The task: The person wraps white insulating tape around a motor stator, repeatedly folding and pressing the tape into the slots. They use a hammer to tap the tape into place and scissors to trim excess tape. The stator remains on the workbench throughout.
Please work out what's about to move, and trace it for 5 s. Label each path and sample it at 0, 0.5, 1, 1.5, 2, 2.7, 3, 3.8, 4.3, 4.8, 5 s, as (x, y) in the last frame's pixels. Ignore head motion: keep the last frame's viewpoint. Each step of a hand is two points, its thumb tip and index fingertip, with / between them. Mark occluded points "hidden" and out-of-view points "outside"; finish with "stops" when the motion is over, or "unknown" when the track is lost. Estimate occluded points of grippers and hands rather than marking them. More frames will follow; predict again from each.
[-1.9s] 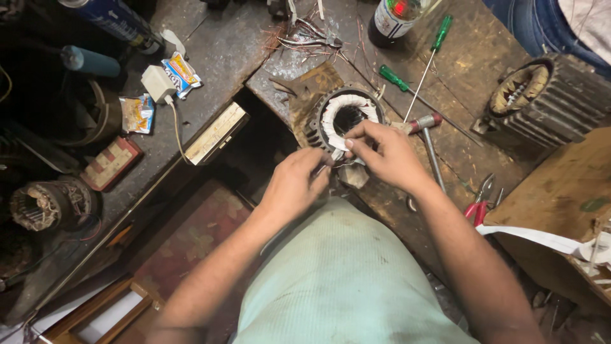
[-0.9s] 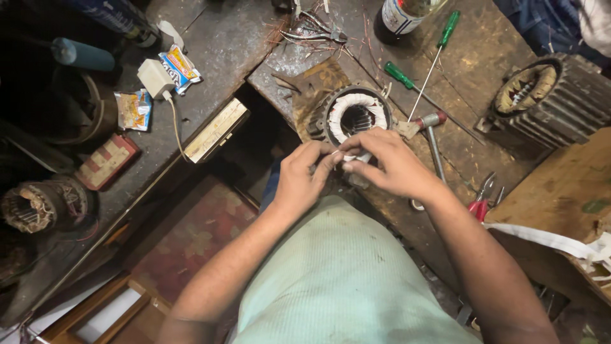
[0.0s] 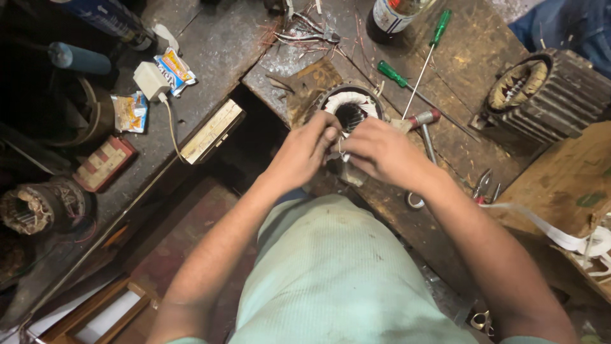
white insulating tape strip: (344, 148) (354, 149) (342, 157) (340, 155) (340, 152) (344, 154) (346, 147) (337, 155) (337, 162) (329, 161) (327, 163)
left hand: (336, 131)/(336, 129) (343, 150)/(341, 134) (309, 136)/(318, 123) (333, 152)/(340, 138) (329, 160)/(329, 143) (334, 168)/(334, 165) (332, 168)/(336, 157) (334, 176)/(316, 160) (343, 198)/(331, 195) (320, 189)/(317, 185) (319, 201)/(319, 190)
right hand: (354, 162)/(343, 148) (359, 161)/(353, 153) (362, 176)/(356, 169) (344, 155)/(343, 147) (346, 161)/(343, 146) (353, 152)/(354, 129) (362, 153)/(351, 126) (376, 152)/(374, 142) (339, 182)/(335, 185) (383, 164)/(378, 157) (358, 195)/(364, 179)

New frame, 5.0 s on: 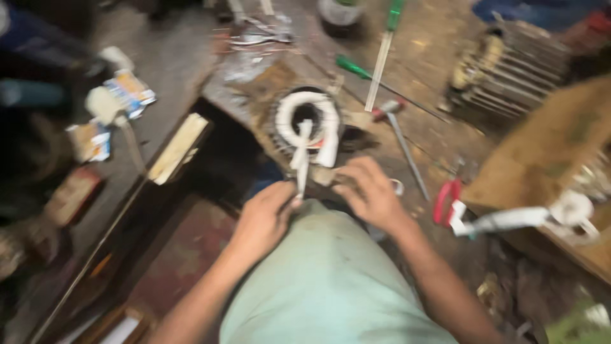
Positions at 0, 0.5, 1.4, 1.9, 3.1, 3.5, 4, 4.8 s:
white insulating tape strip: (302, 164) (264, 160) (301, 146) (300, 149) (291, 142) (291, 153) (301, 156) (292, 144)
large brass-handled scissors: hidden (484, 290) (485, 295) (335, 229) (301, 190) (299, 184) (314, 217) (299, 180)
left hand: (298, 203)/(297, 192) (253, 199)/(247, 194) (308, 165)/(284, 155) (291, 151)/(288, 143) (283, 144)/(285, 139) (284, 151)/(286, 146) (295, 133)/(301, 130) (280, 141)/(290, 135)
right hand: (338, 191)/(342, 174) (411, 216)/(416, 217) (455, 288)/(465, 305) (353, 273)/(334, 268) (320, 215)/(293, 223) (299, 204)/(290, 217) (345, 245)/(307, 253) (325, 204)/(291, 218)

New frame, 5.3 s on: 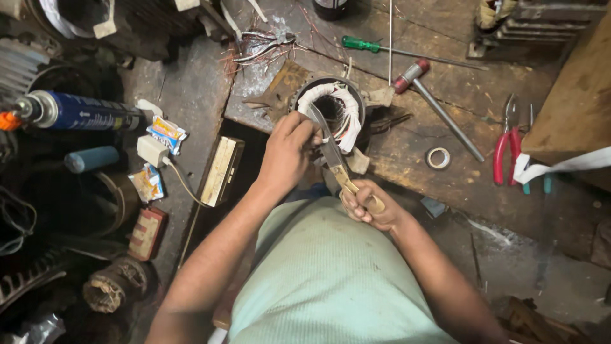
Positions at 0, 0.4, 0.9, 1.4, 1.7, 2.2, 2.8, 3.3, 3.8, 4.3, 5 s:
white insulating tape strip: (323, 141) (326, 152) (345, 153) (357, 172) (362, 167) (369, 162) (400, 179) (368, 167) (352, 158) (344, 161) (359, 165)
large brass-handled scissors: (339, 172) (443, 132) (446, 115) stops
left hand: (308, 144)/(315, 136) (324, 164)/(312, 157) (347, 168)/(349, 169) (343, 174)/(349, 156) (351, 172)/(345, 162) (348, 159)/(343, 147) (345, 148)/(348, 136) (332, 141)/(338, 130) (315, 135)/(323, 123) (308, 141)/(313, 126) (329, 153)/(335, 139)
right hand: (354, 184)/(343, 202) (423, 151)/(446, 149) (366, 175)/(361, 159) (362, 197)/(360, 180) (358, 170)/(354, 156) (370, 162)/(358, 151) (420, 209)/(416, 190) (462, 239)/(461, 230) (491, 275)/(492, 277) (489, 298)/(487, 294) (451, 169)/(440, 166)

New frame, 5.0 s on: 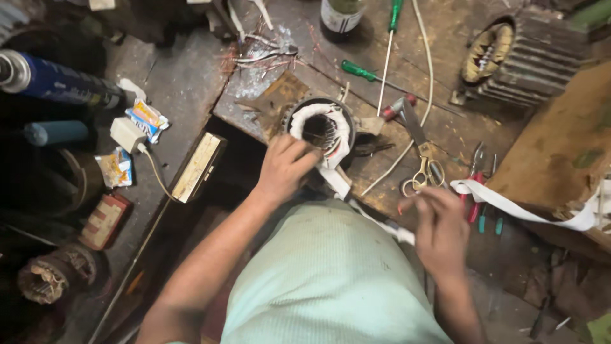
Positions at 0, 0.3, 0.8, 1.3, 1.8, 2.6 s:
motor stator with white-taped windings: (319, 130) (318, 128) (312, 120) (314, 127) (314, 127) (304, 122)
white insulating tape strip: (338, 183) (342, 184) (347, 192) (353, 203) (353, 204) (348, 201)
thin copper wire needle: (409, 198) (371, 137) (362, 174) (360, 175) (357, 176) hidden
left hand: (311, 167)/(319, 154) (323, 165)/(326, 151) (331, 183)/(340, 171) (329, 208)/(328, 206) (330, 209)/(324, 206) (327, 205)/(330, 195)
right hand: (421, 202)/(412, 197) (391, 150)/(381, 131) (378, 184)/(373, 172) (384, 194)/(371, 170) (380, 192)/(369, 171) (340, 163)/(336, 155)

